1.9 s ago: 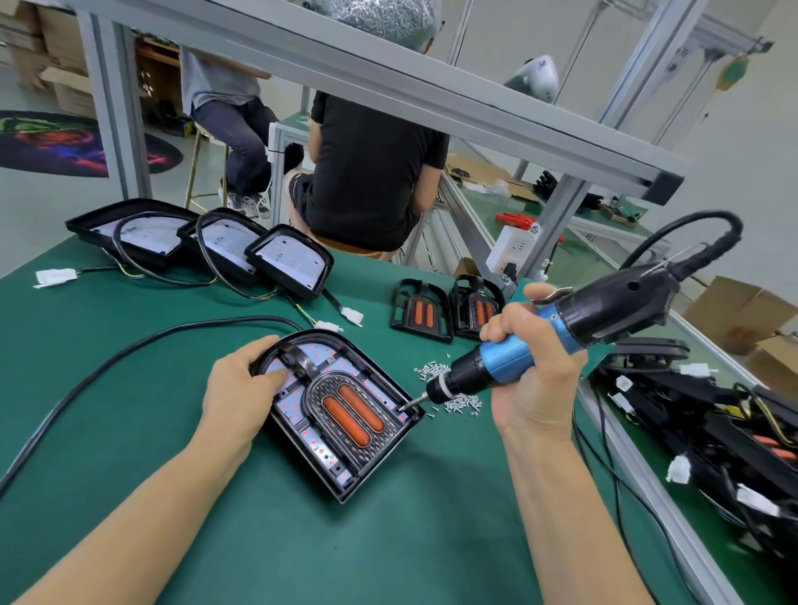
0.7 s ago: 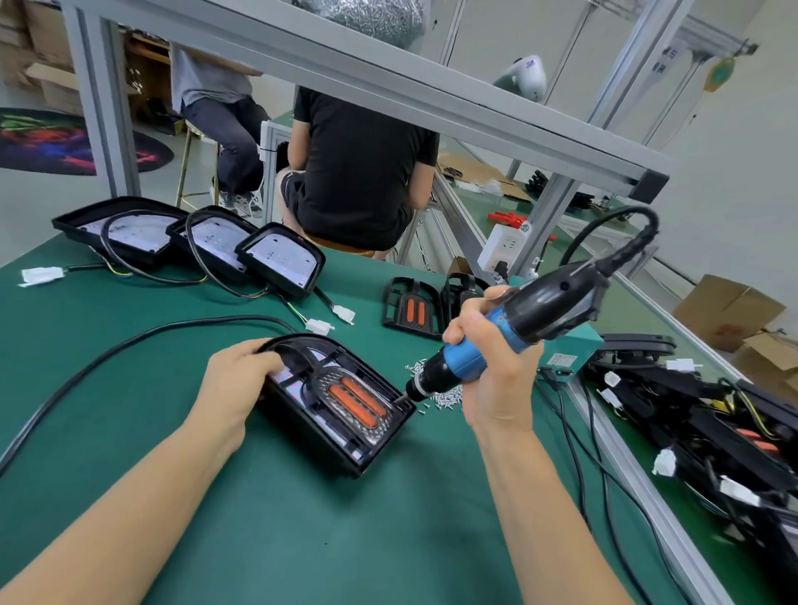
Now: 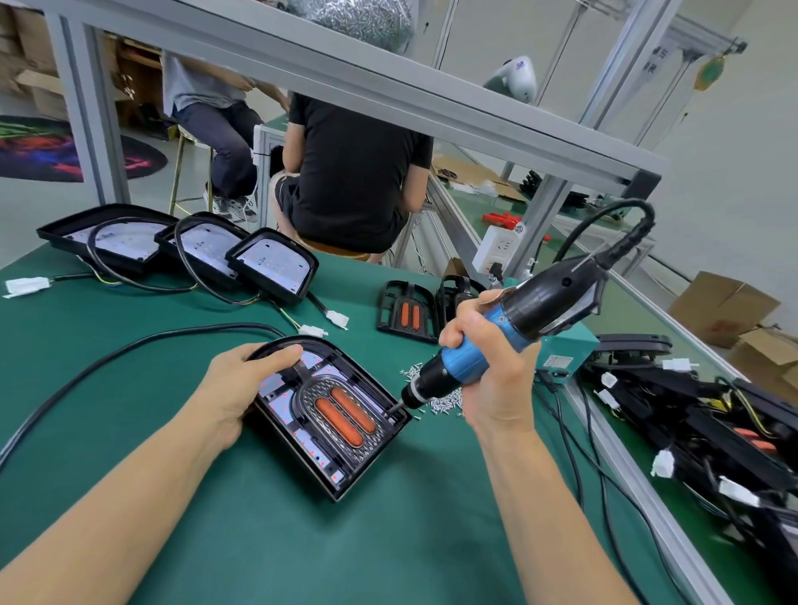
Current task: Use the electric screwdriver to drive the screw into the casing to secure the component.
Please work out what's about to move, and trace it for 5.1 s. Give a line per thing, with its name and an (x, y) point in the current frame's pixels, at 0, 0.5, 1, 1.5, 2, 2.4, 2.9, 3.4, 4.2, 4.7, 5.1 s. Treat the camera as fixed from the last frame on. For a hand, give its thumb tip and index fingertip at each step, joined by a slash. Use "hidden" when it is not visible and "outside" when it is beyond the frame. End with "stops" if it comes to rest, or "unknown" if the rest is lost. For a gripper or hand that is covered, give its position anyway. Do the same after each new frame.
blue and black electric screwdriver: (501, 334) (488, 329) (573, 374) (559, 457) (548, 461) (544, 461) (541, 461) (543, 462) (564, 463) (536, 398) (505, 383)
black lamp assembly with orange strips and cable: (329, 412) (330, 413) (322, 417) (320, 418) (313, 414) stops
left hand: (302, 353)/(296, 353) (301, 352)/(296, 350) (292, 354)/(288, 346) (282, 358)/(277, 340) (273, 358)/(264, 351) (361, 343)/(368, 328) (411, 387)/(426, 392) (407, 391)/(423, 403) (251, 400)/(252, 389) (293, 429)/(307, 422) (286, 437)/(302, 431)
right hand: (453, 316)/(479, 308) (440, 323)/(456, 315) (544, 339)/(570, 326) (572, 424)/(571, 434) (550, 423)/(556, 435) (547, 421)/(553, 431) (549, 424)/(554, 430) (549, 425)/(554, 429) (584, 432)/(579, 434) (542, 357)/(555, 348) (501, 340)/(519, 326)

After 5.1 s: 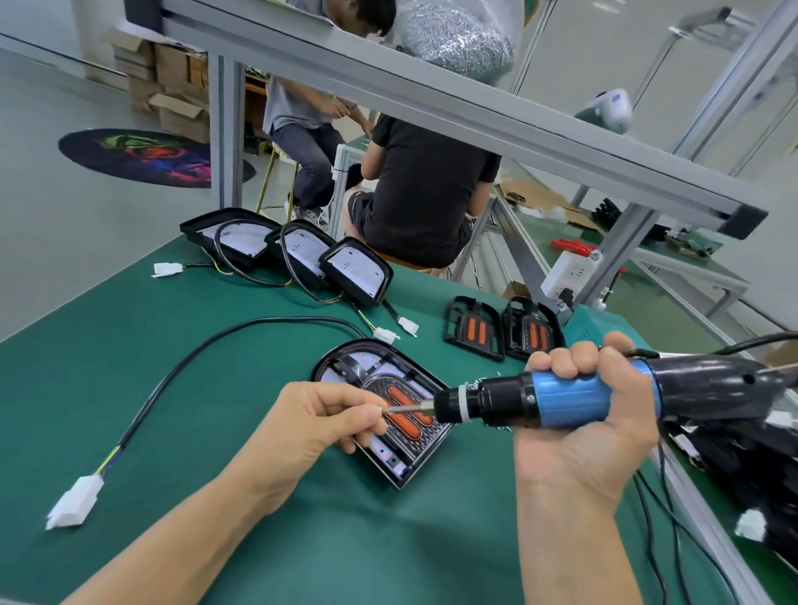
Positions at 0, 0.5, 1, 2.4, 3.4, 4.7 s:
blue and black electric screwdriver: (592, 395) (582, 392) (581, 399) (552, 425) (724, 519) (579, 385)
left hand: (379, 417)/(390, 416) (376, 417)/(387, 417) (378, 415)/(389, 420) (375, 430)/(375, 439) (465, 387)/(477, 391) (378, 413)/(381, 409)
right hand: (592, 354)/(611, 343) (573, 352)/(598, 339) (571, 358)/(595, 345) (512, 387)/(539, 391) (712, 475)/(750, 474) (581, 342)/(596, 337)

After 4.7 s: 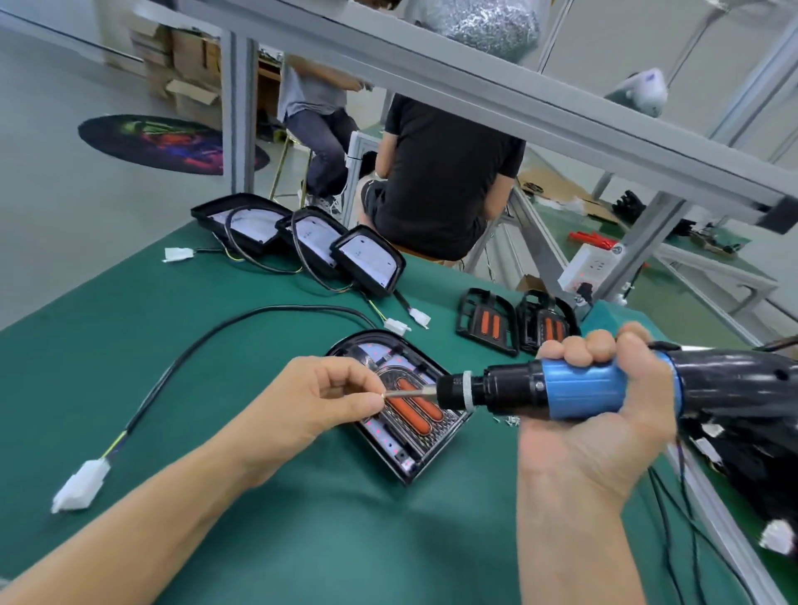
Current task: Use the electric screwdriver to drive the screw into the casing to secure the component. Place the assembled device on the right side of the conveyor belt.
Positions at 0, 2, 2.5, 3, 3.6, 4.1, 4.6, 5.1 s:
blue and black electric screwdriver: (605, 387) hidden (630, 367) (649, 448) (630, 453) (616, 456) stops
black lamp assembly with orange strips and cable: (399, 402) (399, 402) (399, 402) (399, 402) (399, 402) (391, 385) (401, 381) (420, 379)
left hand: (388, 407)/(390, 404) (315, 368)/(319, 374) (305, 364)/(310, 370) (319, 364)/(325, 369) (315, 385)/(314, 393) (328, 413)/(343, 420) (334, 386)/(358, 378) (170, 360)/(176, 358)

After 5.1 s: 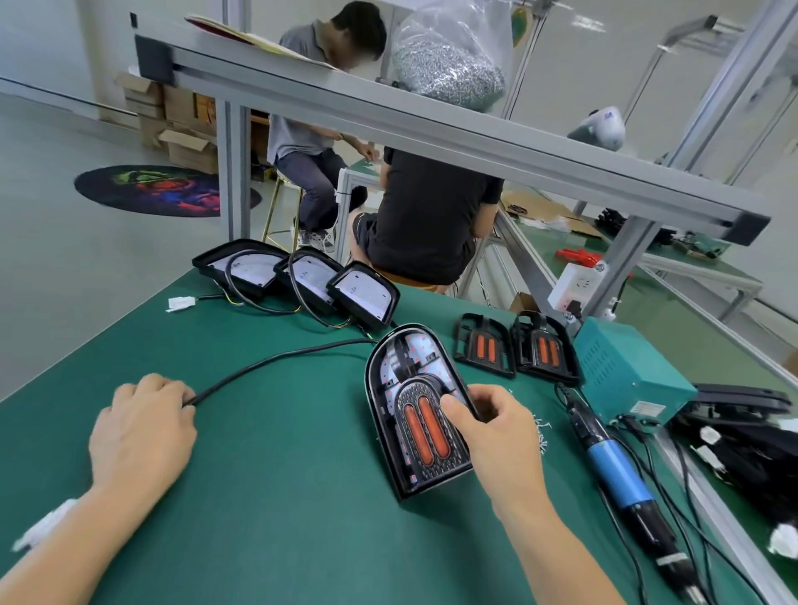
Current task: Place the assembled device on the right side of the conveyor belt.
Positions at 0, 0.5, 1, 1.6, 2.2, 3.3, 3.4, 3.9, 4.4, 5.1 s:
black lamp assembly with orange strips and cable: (421, 409) (462, 369) (416, 373) (421, 390) (448, 405) outside outside outside outside outside
left hand: (178, 409)/(184, 406) (274, 367)/(283, 346) (340, 334)/(350, 327) (390, 338)/(422, 356) (442, 380)/(453, 365) outside outside outside outside outside
right hand: (443, 396)/(454, 395) (495, 381)/(486, 381) (458, 378)/(420, 385) (454, 404)/(420, 401) (454, 442)/(443, 415) outside outside outside outside outside

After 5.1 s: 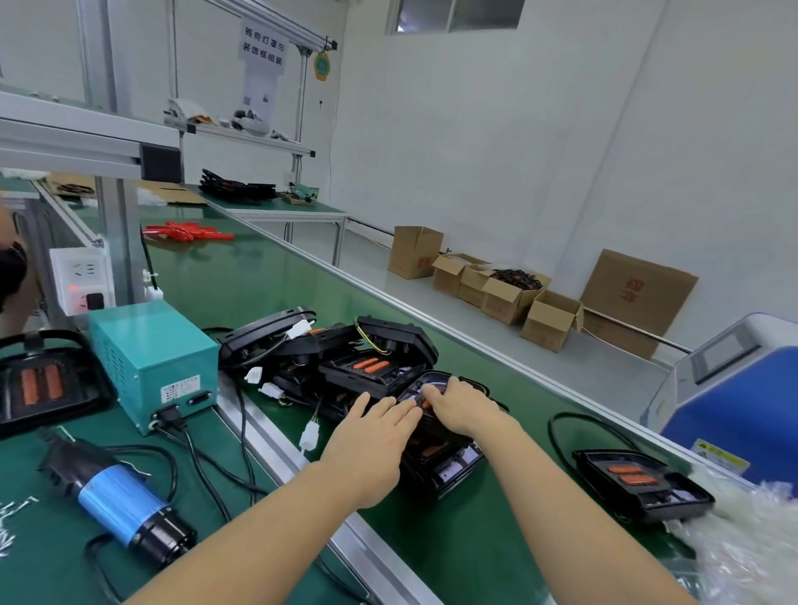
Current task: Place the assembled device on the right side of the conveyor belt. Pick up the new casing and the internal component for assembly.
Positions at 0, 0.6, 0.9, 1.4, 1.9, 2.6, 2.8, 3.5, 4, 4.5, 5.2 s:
black lamp assembly with orange strips and cable: (443, 405) (433, 402) (436, 402) (421, 400) stops
left hand: (389, 444)/(421, 393) (370, 437)/(400, 392) (314, 435)/(331, 392) (60, 475)/(93, 418) outside outside outside outside unknown
right hand: (425, 382)/(451, 385) (422, 385)/(455, 382) (426, 384)/(455, 384) (397, 362)/(415, 369) outside/(59, 435) outside outside outside outside outside outside

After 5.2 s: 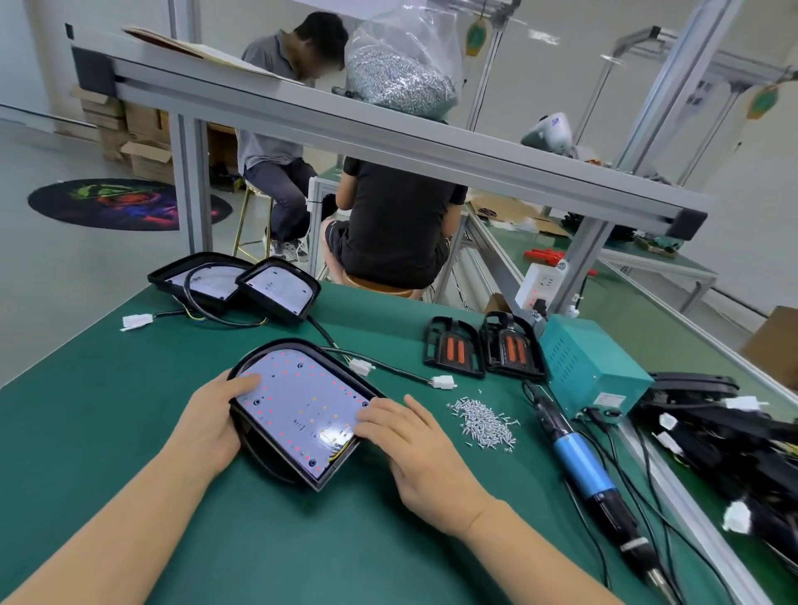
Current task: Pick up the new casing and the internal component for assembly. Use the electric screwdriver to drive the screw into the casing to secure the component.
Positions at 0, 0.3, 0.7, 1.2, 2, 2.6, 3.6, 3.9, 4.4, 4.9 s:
black casing with white LED board and cable: (302, 410) (300, 409) (300, 407) (300, 409) (307, 408) (310, 417) (317, 440) (322, 440) (311, 436) (311, 436)
black insert with two orange strips: (454, 347) (454, 347) (454, 347) (452, 341) (406, 293) (318, 410) (323, 437) stops
left hand: (259, 382)/(268, 371) (246, 374)/(239, 351) (243, 373)/(237, 347) (246, 371)/(246, 346) (246, 366)/(255, 347) (249, 365)/(291, 370) (254, 406)/(277, 393) (262, 406)/(278, 393) (415, 363)/(431, 360) (462, 435)/(469, 428)
right hand: (403, 452)/(356, 425) (443, 392)/(427, 363) (452, 362)/(462, 343) (438, 340)/(460, 351) (398, 318)/(420, 311) (330, 451)/(352, 399) (325, 468)/(352, 425) (438, 445)/(448, 406) (561, 456)/(591, 444) (555, 454)/(581, 452)

